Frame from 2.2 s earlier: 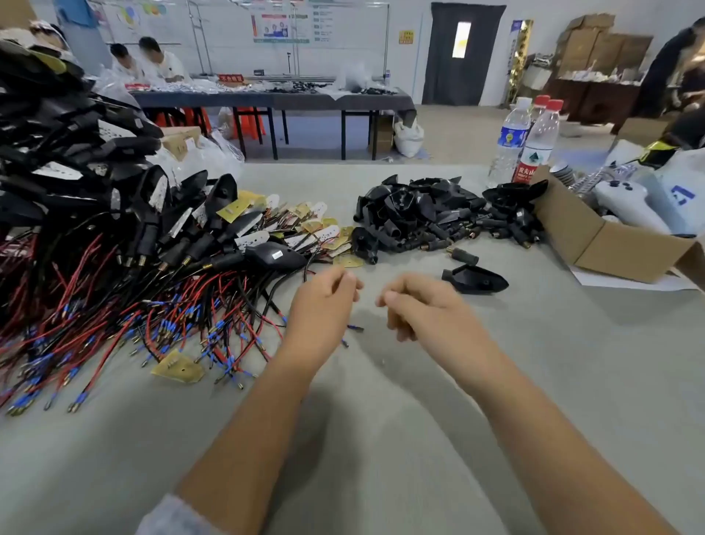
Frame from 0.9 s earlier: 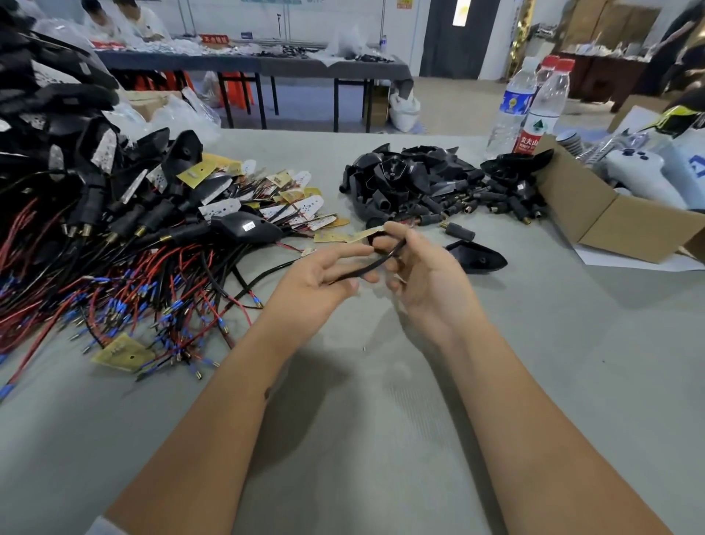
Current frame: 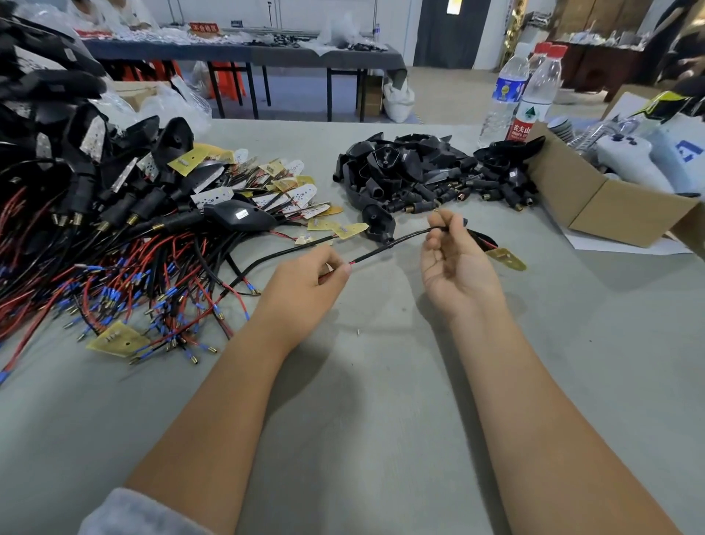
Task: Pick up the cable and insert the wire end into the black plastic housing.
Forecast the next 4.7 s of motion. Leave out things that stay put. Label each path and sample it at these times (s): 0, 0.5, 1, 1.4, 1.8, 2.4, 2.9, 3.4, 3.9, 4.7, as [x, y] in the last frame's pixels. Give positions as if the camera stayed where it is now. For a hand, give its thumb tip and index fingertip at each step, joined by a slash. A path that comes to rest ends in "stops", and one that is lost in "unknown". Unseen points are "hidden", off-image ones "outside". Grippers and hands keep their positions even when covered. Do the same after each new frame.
red and black cable with LED board: [402, 239] [404, 233] [458, 237] [446, 245] [407, 246] [418, 230] [446, 222] [450, 219] [429, 223] [423, 231]
black plastic lamp housing: [480, 240] [480, 240] [480, 240] [423, 252] [363, 278] [338, 278] [346, 247] [349, 245] [347, 250] [349, 243]
left hand: [345, 264]/[341, 280] [320, 254]/[321, 269] [345, 267]/[342, 282] [353, 276]/[337, 293] [360, 286]/[352, 264] [340, 283]/[348, 270] [327, 252]/[326, 236] [330, 242]/[332, 222] [331, 252]/[335, 231] [330, 248]/[332, 223]
right hand: [447, 215]/[437, 213] [462, 215]/[449, 207] [438, 215]/[412, 236] [465, 214]/[422, 247] [417, 215]/[369, 252] [367, 239]/[357, 248] [402, 228]/[397, 232] [402, 227]/[403, 233] [362, 245]/[380, 234] [357, 244]/[360, 246]

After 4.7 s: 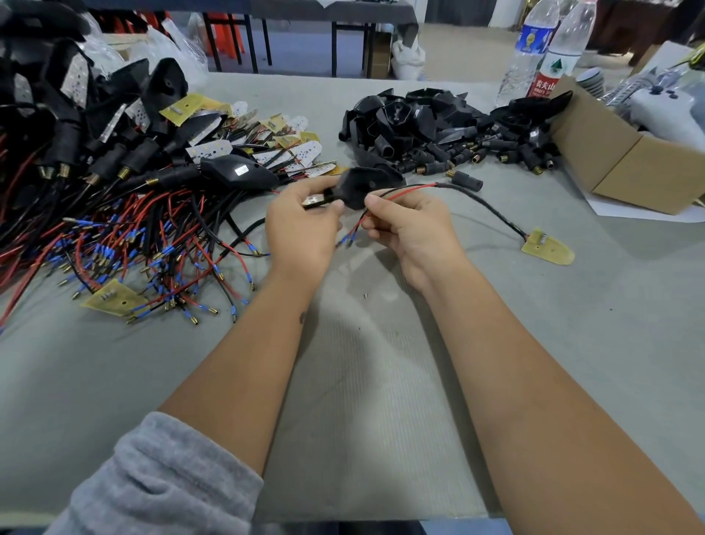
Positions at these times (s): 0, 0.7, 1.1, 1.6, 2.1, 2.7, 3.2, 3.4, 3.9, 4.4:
red and black cable with LED board: [441, 185] [477, 177] [471, 180] [462, 186] [455, 192] [443, 192] [419, 193] [398, 197] [376, 184] [323, 185]
black plastic lamp housing: [363, 185] [369, 183] [371, 182] [370, 200] [369, 198] [363, 198] [360, 196] [366, 206] [366, 198] [369, 193]
left hand: [337, 207]/[340, 179] [346, 206]/[342, 180] [347, 203]/[344, 176] [355, 207]/[353, 178] [358, 207]/[346, 175] [330, 180]/[356, 176] [320, 179]/[341, 173] [346, 192]/[359, 178] [323, 182]/[346, 174] [331, 182]/[350, 181]
right hand: [366, 203]/[370, 204] [402, 180]/[406, 176] [400, 184]/[402, 182] [394, 189]/[398, 186] [366, 204]/[375, 199] [378, 183]/[358, 195] [393, 184]/[382, 191] [375, 192]/[365, 200] [404, 179]/[405, 180] [359, 204]/[368, 209]

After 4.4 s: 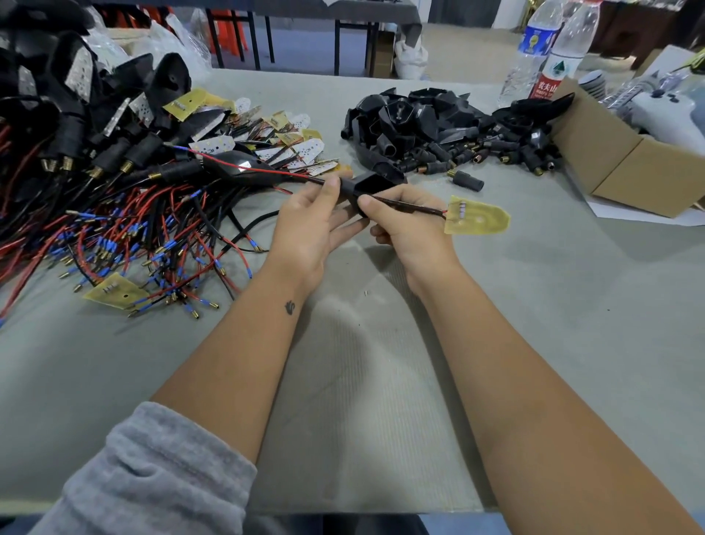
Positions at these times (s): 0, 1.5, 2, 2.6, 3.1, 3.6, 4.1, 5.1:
red and black cable with LED board: [325, 182] [272, 181] [262, 169] [250, 165] [246, 156] [250, 172] [246, 173] [266, 158]
black plastic lamp housing: [371, 191] [302, 166] [348, 184] [363, 200] [366, 203] [363, 198] [368, 203] [363, 206]
left hand: [333, 179]/[352, 178] [249, 175]/[269, 174] [305, 170]/[327, 173] [327, 179]/[345, 186] [330, 179]/[349, 180] [322, 182]/[339, 183] [317, 184]/[331, 189] [352, 206]/[347, 185]
right hand: [360, 201]/[370, 206] [383, 206]/[377, 188] [385, 195]/[381, 210] [380, 195]/[379, 211] [382, 197]/[381, 219] [377, 192]/[388, 209] [372, 195]/[402, 193] [370, 197]/[377, 218]

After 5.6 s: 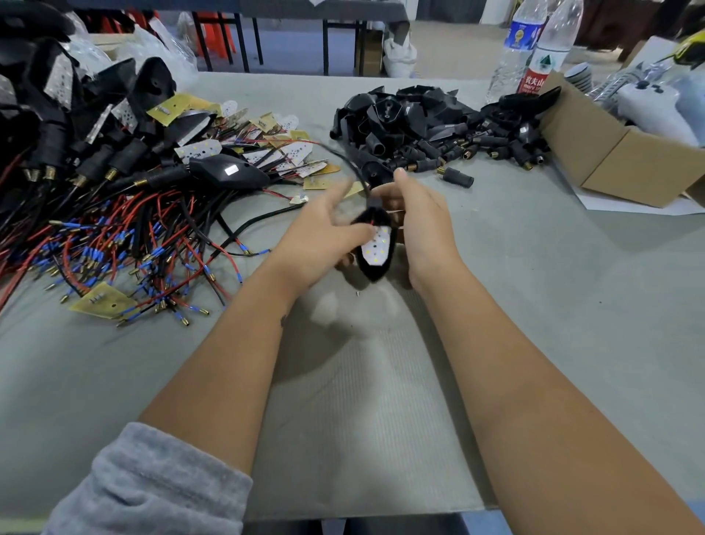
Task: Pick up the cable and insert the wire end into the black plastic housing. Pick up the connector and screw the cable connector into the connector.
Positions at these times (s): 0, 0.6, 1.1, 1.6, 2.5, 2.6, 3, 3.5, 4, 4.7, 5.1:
red and black cable with LED board: [336, 153] [355, 194] [303, 209] [306, 259] [319, 277] [319, 277] [315, 273] [318, 284] [307, 281] stops
black plastic lamp housing: [374, 244] [391, 274] [400, 293] [383, 301] [389, 317] [388, 316] [387, 306] [387, 309] stops
black cylindrical connector with brass thread: [456, 178] [456, 178] [456, 178] [456, 178] [438, 172] [440, 183] [407, 190] [400, 221] [387, 230] [391, 223] [411, 184]
left hand: [367, 233]/[353, 180] [320, 176]/[349, 194] [281, 179]/[293, 181] [289, 186]/[304, 183] [323, 195]/[341, 196] [324, 195]/[342, 197] [328, 185]/[347, 190] [354, 206]/[365, 201] [304, 177]/[314, 180] [335, 180]/[334, 188] [341, 180]/[335, 191]
right hand: [394, 176]/[370, 197] [361, 207]/[355, 218] [337, 245]/[333, 255] [349, 224]/[339, 230] [445, 187]/[435, 165] [445, 191]/[427, 176] [405, 186]/[413, 169] [389, 186]/[384, 189] [369, 195]/[365, 199] [387, 212]/[379, 191] [420, 169]/[415, 176]

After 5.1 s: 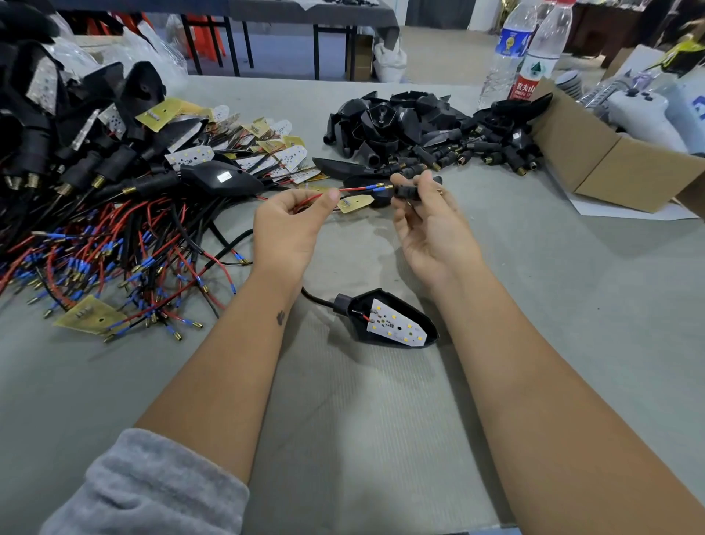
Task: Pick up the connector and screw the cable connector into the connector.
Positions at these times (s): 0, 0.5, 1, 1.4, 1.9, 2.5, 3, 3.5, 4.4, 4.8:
red and black cable with LED board: [304, 292] [304, 292] [302, 291] [301, 291] [298, 287] [302, 293] [304, 297] [307, 289] [322, 269] [320, 273]
black plastic lamp housing: [391, 320] [392, 320] [392, 320] [393, 320] [394, 322] [395, 322] [395, 322] [398, 323] [406, 337] [406, 340]
black cylindrical connector with brass thread: [409, 192] [407, 191] [412, 195] [410, 197] [399, 195] [386, 197] [365, 204] [364, 208] [398, 205] [395, 206]
left hand: [338, 188]/[332, 199] [342, 191]/[335, 198] [351, 191]/[344, 209] [350, 196]/[346, 212] [327, 181]/[331, 208] [338, 190]/[337, 208] [331, 210]/[338, 199] [331, 197]/[335, 194] [341, 198]/[339, 203] [351, 207]/[348, 209]
right hand: [417, 176]/[413, 182] [419, 170]/[409, 176] [423, 167]/[412, 182] [418, 169]/[410, 181] [405, 170]/[395, 178] [390, 181]/[390, 172] [360, 204]/[368, 180] [368, 195]/[366, 187] [431, 182]/[395, 189] [427, 182]/[392, 190]

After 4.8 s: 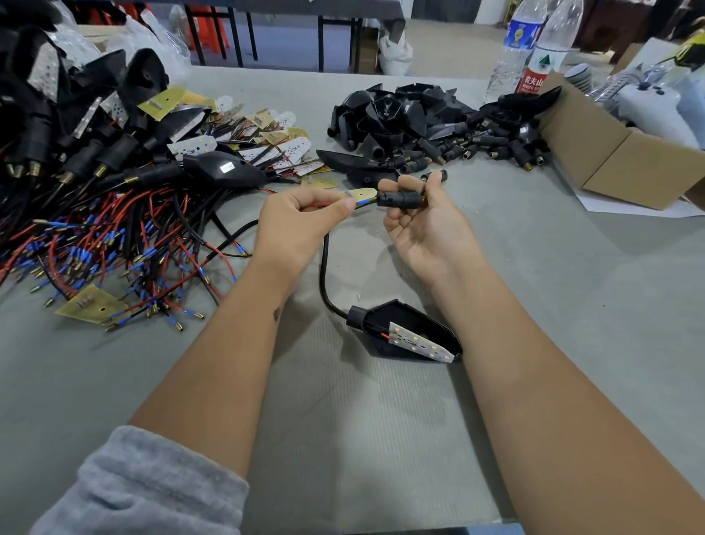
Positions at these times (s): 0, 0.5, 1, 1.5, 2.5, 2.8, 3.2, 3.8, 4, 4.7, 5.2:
black plastic lamp housing: [409, 333] [411, 335] [411, 338] [413, 340] [411, 342] [411, 343] [411, 345] [410, 349] [409, 347] [409, 348] [413, 356]
black cylindrical connector with brass thread: [400, 199] [399, 202] [400, 202] [397, 199] [382, 187] [384, 186] [373, 192] [361, 194] [368, 191] [376, 198] [363, 189]
left hand: [355, 199]/[352, 201] [359, 201]/[360, 214] [362, 200]/[365, 216] [358, 200]/[357, 200] [335, 196]/[347, 190] [345, 198]/[356, 185] [335, 193]/[349, 192] [337, 196]/[338, 194] [340, 193]/[347, 189] [352, 205]/[353, 203] [339, 200]/[343, 199]
right hand: [432, 175]/[397, 183] [429, 176]/[397, 188] [430, 176]/[398, 186] [418, 171]/[391, 184] [381, 181]/[388, 184] [385, 180]/[389, 181] [372, 191]/[375, 180] [365, 184]/[360, 195] [374, 181]/[371, 192] [371, 177]/[386, 194] [370, 189]/[372, 195]

